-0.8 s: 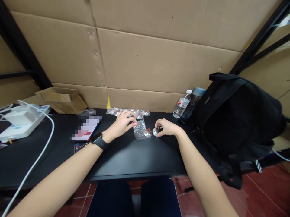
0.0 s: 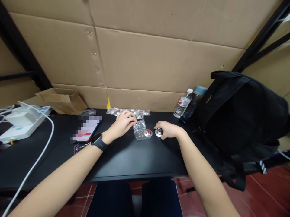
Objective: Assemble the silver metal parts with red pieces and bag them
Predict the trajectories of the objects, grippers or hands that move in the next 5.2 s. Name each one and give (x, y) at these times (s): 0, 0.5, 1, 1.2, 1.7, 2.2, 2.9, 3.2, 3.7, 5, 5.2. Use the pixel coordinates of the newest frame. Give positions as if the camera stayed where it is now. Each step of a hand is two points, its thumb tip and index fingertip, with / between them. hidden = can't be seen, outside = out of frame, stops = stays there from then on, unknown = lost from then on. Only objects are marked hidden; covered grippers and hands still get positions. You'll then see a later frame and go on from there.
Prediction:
silver metal disc: (159, 132) (159, 133) (147, 121) (144, 122) (143, 122) (143, 123) (142, 123) (141, 124) (141, 123) (141, 130) (141, 129)
left hand: (136, 123)/(136, 124) (136, 123)/(136, 123) (138, 121)/(137, 121) (139, 121)/(139, 122) (140, 121)/(140, 121) (139, 122)/(140, 122) (140, 123)/(140, 125) (140, 123)/(140, 126) (141, 121)/(142, 123) (140, 128)/(140, 128) (139, 127)/(140, 128)
right hand: (163, 138)/(154, 130) (164, 139)/(152, 130) (148, 127)/(146, 116) (141, 128)/(141, 116) (140, 131)/(143, 117) (139, 130)/(142, 119) (139, 130)/(142, 125) (143, 128)/(142, 126) (144, 125)/(143, 125) (150, 133)/(149, 131) (151, 133)/(150, 134)

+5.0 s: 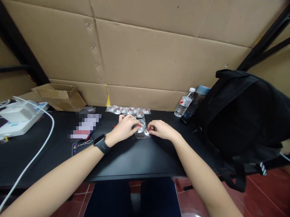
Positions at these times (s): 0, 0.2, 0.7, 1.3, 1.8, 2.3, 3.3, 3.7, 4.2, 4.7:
clear plastic bag: (142, 132) (142, 132) (142, 132) (142, 132) (142, 132) (145, 129) (144, 127) (144, 126) (145, 128) (149, 132)
silver disc with red piece: (147, 132) (147, 132) (146, 125) (145, 123) (145, 121) (150, 117) (153, 130) (147, 132) hidden hidden
silver metal disc: (141, 129) (141, 128) (142, 126) (143, 123) (144, 121) (149, 117) (152, 131) (146, 133) hidden hidden
small red piece: (139, 127) (139, 126) (139, 125) (141, 123) (141, 121) hidden hidden hidden hidden hidden
left hand: (140, 127)/(141, 127) (139, 126)/(140, 127) (140, 127)/(140, 126) (142, 122)/(141, 122) (141, 123)/(141, 123) (143, 135)/(142, 138) (138, 144)/(146, 137) (138, 144)/(146, 138) (137, 145)/(146, 139) (136, 136)/(143, 138)
right hand: (150, 132)/(149, 130) (151, 132)/(151, 133) (149, 124)/(149, 126) (146, 122)/(145, 120) (147, 122)/(143, 116) (150, 121)/(148, 113) (151, 139)/(150, 133) (149, 135)/(147, 131) (144, 129)/(144, 123) (146, 131)/(144, 121)

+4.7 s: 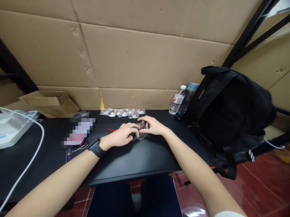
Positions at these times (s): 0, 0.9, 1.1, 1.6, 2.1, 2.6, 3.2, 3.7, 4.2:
clear plastic bag: (141, 131) (139, 128) (139, 126) (140, 126) (141, 126) (140, 128) (139, 128) (139, 128) (121, 115)
left hand: (132, 137)/(138, 137) (136, 129)/(138, 126) (134, 128)/(135, 123) (134, 127)/(132, 121) (136, 130)/(141, 126) (137, 135)/(137, 129) (134, 130)/(135, 129) (135, 128)/(135, 127) (120, 118)/(118, 114)
right hand: (141, 131)/(138, 121) (144, 127)/(142, 124) (145, 127)/(142, 121) (146, 126)/(146, 119) (146, 125)/(144, 125) (143, 132)/(143, 127) (143, 128)/(140, 126) (142, 131)/(139, 121) (142, 125)/(141, 117)

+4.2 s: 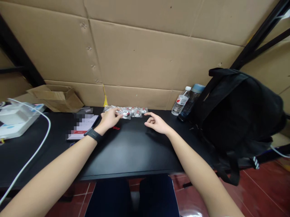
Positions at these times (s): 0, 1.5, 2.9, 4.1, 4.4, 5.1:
silver metal disc: hidden (156, 123) (145, 118) (139, 120) (139, 121) (141, 126)
small red piece: hidden hidden (130, 119) (136, 121) (138, 121) (141, 124)
left hand: (123, 115)/(121, 112) (125, 117)/(127, 114) (132, 118)/(131, 119) (136, 120)/(137, 121) (137, 120)/(137, 121) (138, 130)/(140, 125)
right hand: (145, 124)/(144, 116) (157, 126)/(155, 121) (147, 124)/(147, 112) (138, 127)/(140, 122) (140, 123)/(140, 123) (143, 124)/(144, 125)

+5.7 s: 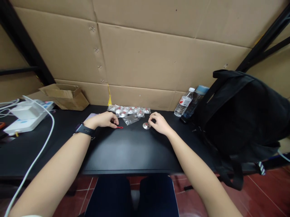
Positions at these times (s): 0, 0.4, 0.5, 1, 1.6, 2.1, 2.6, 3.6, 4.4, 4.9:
silver metal disc: hidden (158, 124) (158, 124) (159, 124) (159, 126) (159, 125) (155, 121) (140, 115) (139, 114) (141, 112)
small red piece: (120, 128) (122, 129) (122, 129) (127, 120) (127, 117) (133, 119) (135, 118) (138, 117) (137, 117) (140, 115)
left hand: (116, 127)/(118, 125) (119, 129)/(119, 130) (120, 129)/(119, 130) (126, 120)/(124, 119) (128, 117)/(128, 117) (134, 118)/(134, 120) (134, 116)/(135, 118) (136, 117)/(140, 116) (135, 117)/(138, 116) (137, 114)/(139, 114)
right hand: (150, 122)/(150, 123) (160, 129)/(157, 123) (159, 128)/(156, 122) (159, 128)/(158, 122) (160, 130)/(159, 122) (161, 130)/(158, 123) (157, 124)/(155, 120) (140, 121)/(140, 114) (139, 121)/(141, 114) (142, 116)/(143, 112)

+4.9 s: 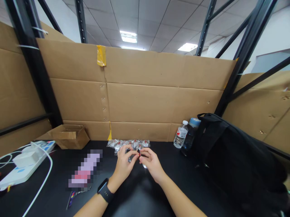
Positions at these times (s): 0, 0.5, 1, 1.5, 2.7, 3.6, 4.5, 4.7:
silver metal disc: (139, 154) (139, 153) (140, 153) (139, 155) (139, 157) (141, 161) (139, 155) (140, 155)
small red piece: (138, 154) (134, 152) (139, 156) (137, 156) (138, 158) (141, 160) (139, 159) hidden
right hand: (140, 159)/(141, 152) (140, 158)/(143, 150) (139, 161)/(142, 151) (137, 164)/(142, 154) (140, 159)/(139, 159) (142, 159)/(140, 158) (139, 160)/(138, 157) (139, 159)/(137, 159)

